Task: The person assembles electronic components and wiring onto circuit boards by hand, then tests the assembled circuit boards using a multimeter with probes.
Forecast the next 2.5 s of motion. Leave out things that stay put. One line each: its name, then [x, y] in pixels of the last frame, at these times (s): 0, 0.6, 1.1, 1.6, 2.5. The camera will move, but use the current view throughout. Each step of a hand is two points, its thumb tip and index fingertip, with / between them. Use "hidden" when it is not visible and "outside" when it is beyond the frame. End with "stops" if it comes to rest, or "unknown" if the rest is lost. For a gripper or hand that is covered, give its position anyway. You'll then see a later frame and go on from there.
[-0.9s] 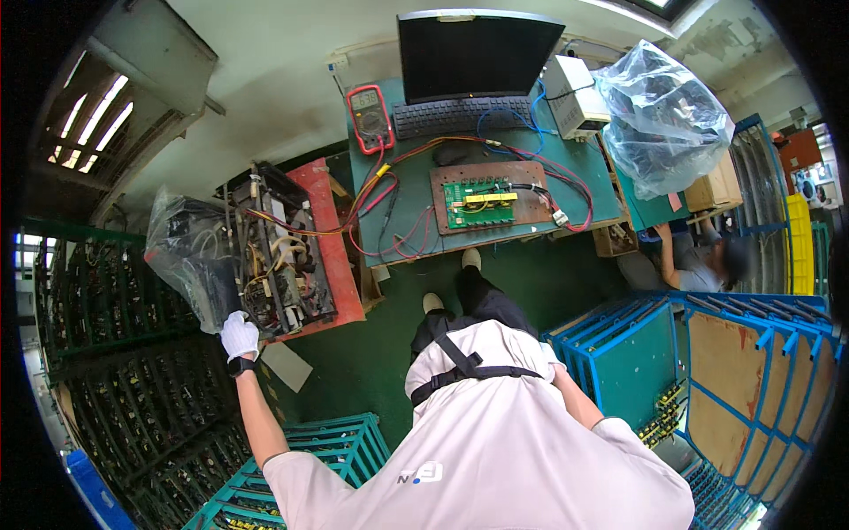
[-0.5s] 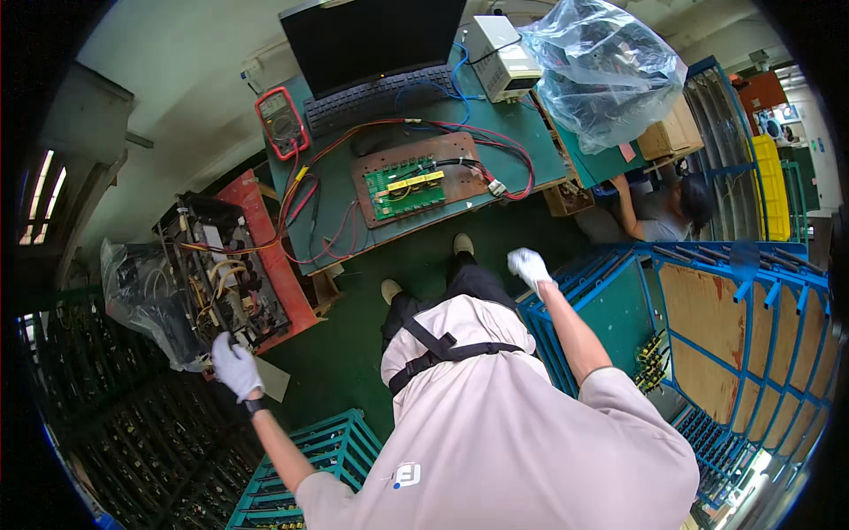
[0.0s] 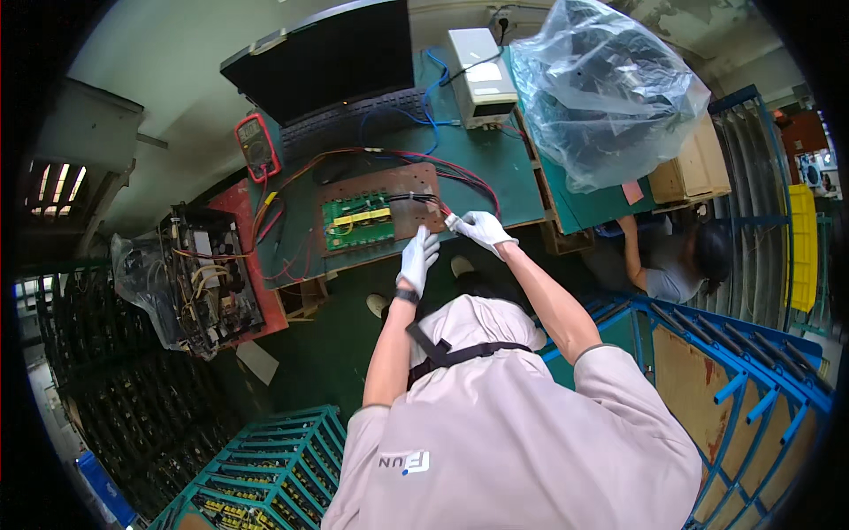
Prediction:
red and black cable with white connector: [455, 223] [434, 219] [450, 214] [467, 217] hidden
green circuit board with yellow strip: [358, 220] [358, 220] [358, 220] [358, 220] [368, 205]
left hand: [418, 230]/[431, 231] [423, 215]/[435, 207] [434, 213]/[447, 206] [434, 208]/[450, 208] [420, 390]/[427, 383]
right hand: [455, 226]/[460, 227] [432, 221]/[431, 231] [440, 221]/[436, 228] [464, 219]/[464, 224] [382, 205]/[384, 184]

